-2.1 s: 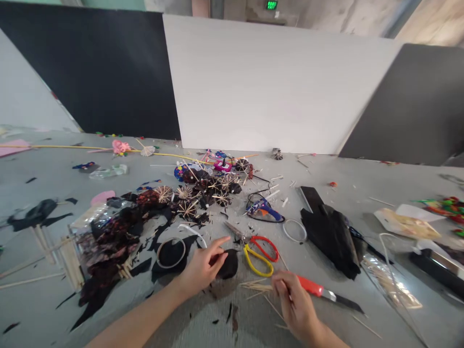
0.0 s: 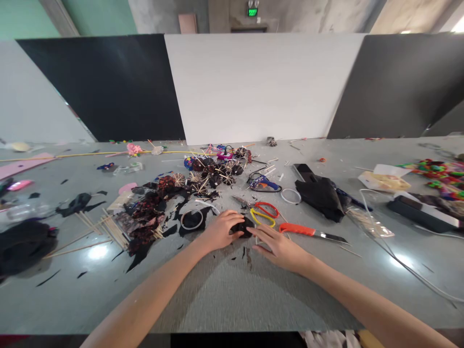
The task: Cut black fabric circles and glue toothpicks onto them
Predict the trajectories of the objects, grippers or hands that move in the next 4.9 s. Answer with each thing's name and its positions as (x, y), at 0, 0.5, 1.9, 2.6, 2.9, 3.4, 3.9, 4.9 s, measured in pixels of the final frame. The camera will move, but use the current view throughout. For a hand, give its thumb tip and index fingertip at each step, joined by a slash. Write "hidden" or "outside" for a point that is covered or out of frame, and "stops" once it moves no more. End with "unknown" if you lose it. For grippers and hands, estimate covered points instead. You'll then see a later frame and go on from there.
blue hot glue gun: (264, 183) (264, 183) (264, 183) (264, 183) (264, 183) (264, 183) (264, 183) (281, 171)
scissors with red and yellow handles: (261, 212) (261, 212) (261, 210) (263, 204) (261, 204) (262, 202) (274, 202) (283, 192)
wooden toothpick: (257, 240) (249, 244) stops
left hand: (243, 233)/(248, 221) (240, 239)/(248, 222) (244, 242)/(248, 225) stops
right hand: (255, 247)/(245, 229) (247, 255)/(237, 238) (264, 230)/(255, 228) (278, 224)/(266, 221) (275, 221)/(263, 219) (271, 213)/(258, 207) (287, 213)/(282, 214) (277, 180)/(284, 176)

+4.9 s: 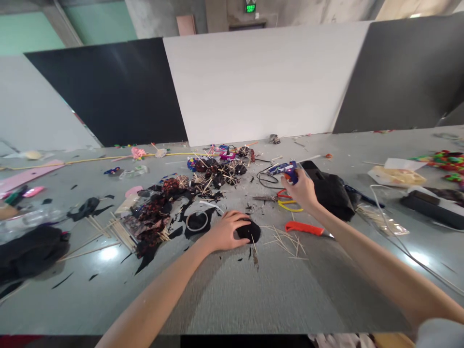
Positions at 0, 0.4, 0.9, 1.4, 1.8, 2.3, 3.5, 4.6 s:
blue hot glue gun: (286, 170) (278, 202) (276, 206) (274, 206) (273, 207) (278, 201) (287, 194) (285, 194)
left hand: (249, 243)/(254, 226) (250, 243)/(254, 225) (251, 252)/(258, 249) (256, 249)/(253, 252) (250, 240)/(252, 240) (256, 235)/(258, 236) (235, 208)/(236, 202) (249, 226)/(249, 222)
right hand: (282, 179)/(289, 174) (276, 212)/(287, 212) (276, 214)/(283, 213) (275, 215)/(280, 213) (275, 215)/(281, 214) (277, 210)/(286, 212) (281, 203)/(289, 207) (280, 204)/(287, 207)

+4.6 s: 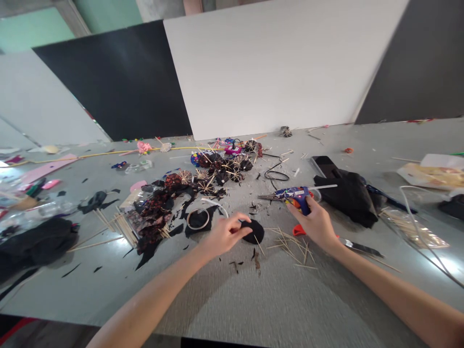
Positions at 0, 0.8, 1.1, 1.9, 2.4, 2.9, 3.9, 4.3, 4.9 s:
blue hot glue gun: (294, 195) (292, 196) (289, 198) (270, 214) stops
left hand: (251, 230)/(252, 224) (263, 252)/(260, 254) (237, 219)/(243, 222) (246, 235)/(249, 226) stops
right hand: (289, 205)/(296, 208) (288, 206)/(297, 209) (285, 210)/(297, 213) (280, 225)/(278, 216) (278, 225)/(276, 220) (279, 224)/(276, 219) stops

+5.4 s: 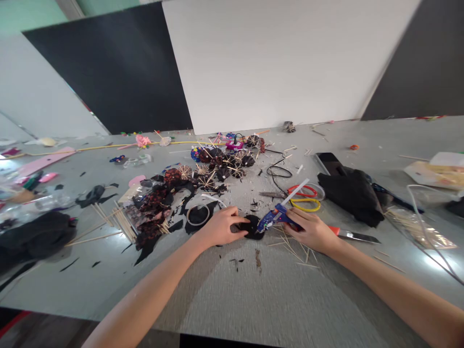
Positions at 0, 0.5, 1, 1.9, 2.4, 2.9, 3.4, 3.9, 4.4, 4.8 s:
blue hot glue gun: (275, 216) (275, 218) (276, 221) (284, 207) (280, 208) (277, 211) stops
wooden toothpick: hidden hidden hidden hidden hidden hidden (235, 210) (237, 210) (260, 231) (255, 236)
left hand: (247, 233)/(250, 223) (247, 233)/(250, 223) (247, 233)/(251, 223) (247, 232)/(257, 222) (247, 230)/(258, 215) (233, 201)/(237, 190) (235, 204)/(234, 186) (235, 204)/(240, 190) (246, 229)/(255, 220) (247, 235)/(257, 224)
right hand: (286, 222)/(280, 218) (286, 224)/(279, 218) (286, 225)/(280, 219) (294, 213)/(289, 201) (286, 214)/(286, 200) (269, 195)/(265, 183) (235, 209)/(237, 213) (244, 212)/(244, 216) (269, 239)/(262, 236) (267, 252)/(257, 250)

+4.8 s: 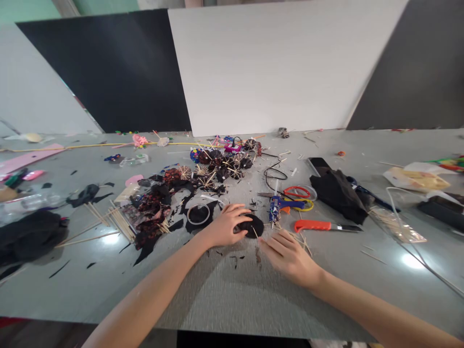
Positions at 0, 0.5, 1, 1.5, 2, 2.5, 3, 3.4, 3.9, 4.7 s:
right hand: (267, 248)/(257, 246) (264, 249)/(254, 245) (264, 249)/(254, 244) (260, 250)/(256, 245) (257, 246)/(254, 239) (257, 245)/(254, 239) (258, 245)/(253, 237) (258, 245)/(253, 237) (258, 245)/(253, 237) (289, 214)/(288, 203)

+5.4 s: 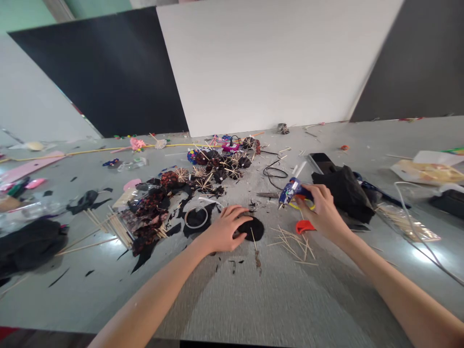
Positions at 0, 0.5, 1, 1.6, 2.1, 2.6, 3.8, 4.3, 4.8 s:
blue hot glue gun: (294, 190) (288, 197) (277, 207) stops
wooden toothpick: hidden hidden hidden (239, 219) (245, 230) stops
left hand: (246, 235)/(256, 220) (248, 229)/(253, 217) (250, 218)/(249, 220) (233, 226)/(234, 229) (239, 235)/(242, 236) stops
right hand: (298, 199)/(299, 187) (289, 208)/(294, 198) (281, 217)/(285, 206) (281, 216)/(281, 205) (280, 217)/(276, 205) (280, 218)/(275, 206) (282, 216)/(276, 208) (283, 216)/(277, 207) (285, 215)/(279, 205)

